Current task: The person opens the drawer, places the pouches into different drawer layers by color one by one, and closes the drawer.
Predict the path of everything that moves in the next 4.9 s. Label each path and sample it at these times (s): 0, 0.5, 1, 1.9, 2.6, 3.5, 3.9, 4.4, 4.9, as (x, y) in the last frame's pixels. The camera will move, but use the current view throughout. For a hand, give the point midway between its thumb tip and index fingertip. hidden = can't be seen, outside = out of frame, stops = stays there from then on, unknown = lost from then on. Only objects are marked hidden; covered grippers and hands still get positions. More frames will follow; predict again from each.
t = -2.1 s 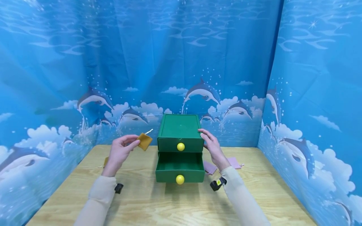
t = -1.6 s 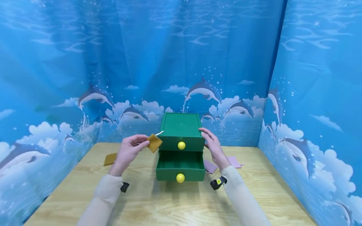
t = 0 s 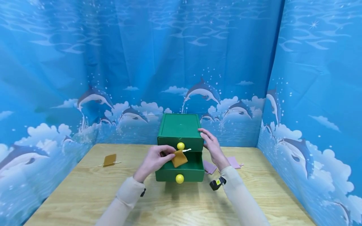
mustard-brown drawstring pouch: (179, 159) (184, 162) (187, 164) (188, 164) stops
left hand: (175, 155) (181, 158) (184, 161) (185, 163) (186, 160) (171, 152) (164, 151) (155, 149) (148, 151)

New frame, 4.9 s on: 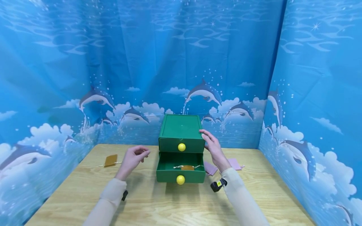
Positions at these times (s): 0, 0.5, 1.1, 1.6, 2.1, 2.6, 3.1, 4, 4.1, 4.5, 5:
mustard-brown drawstring pouch: (111, 161) (111, 161) (111, 161) (111, 161) (111, 161) (112, 160) (113, 160) (114, 164) (115, 164) (119, 163) (129, 160)
left hand: (149, 151) (139, 152) (128, 154) (118, 159) (109, 160) (108, 162) (110, 165) (111, 170) (112, 170) (116, 167) (127, 162)

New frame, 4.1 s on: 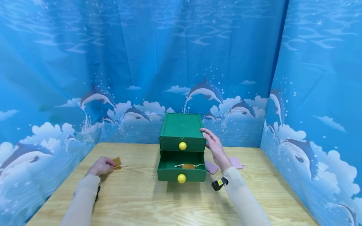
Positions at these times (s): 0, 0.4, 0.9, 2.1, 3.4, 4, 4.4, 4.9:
mustard-brown drawstring pouch: (116, 163) (120, 162) (129, 159) (144, 153) (165, 155) (174, 159) (176, 159) (177, 158)
left hand: (113, 168) (118, 166) (128, 161) (142, 153) (161, 156) (172, 158) (175, 160) (178, 160)

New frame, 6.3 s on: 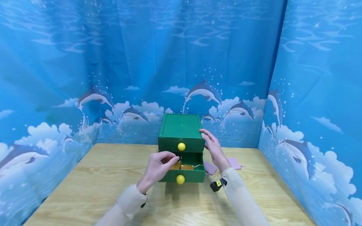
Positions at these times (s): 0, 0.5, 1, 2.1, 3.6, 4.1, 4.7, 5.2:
green drawer with yellow knob: (181, 174) (181, 174) (181, 174) (181, 170) (181, 161) stops
left hand: (178, 160) (182, 169) (183, 175) (184, 176) (182, 166) (182, 164) (182, 162) (182, 161)

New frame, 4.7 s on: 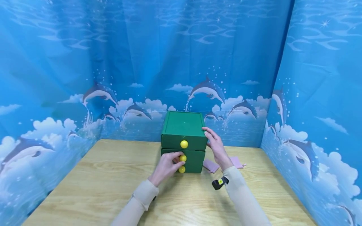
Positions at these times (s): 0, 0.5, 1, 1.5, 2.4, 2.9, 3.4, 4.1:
left hand: (184, 160) (185, 159) (185, 159) (183, 158) (171, 143) (162, 130) (161, 128) (166, 128)

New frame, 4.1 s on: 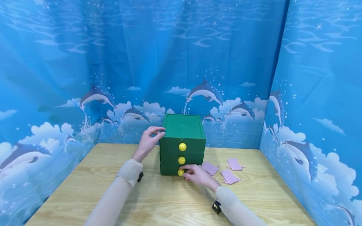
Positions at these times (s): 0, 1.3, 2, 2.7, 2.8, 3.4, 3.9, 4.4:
green drawer with yellow knob: (181, 171) (180, 175) (180, 178) (180, 182) (180, 182) (181, 185) stops
right hand: (180, 173) (179, 180) (178, 184) (178, 189) (178, 190) (179, 193) (178, 194) (179, 191)

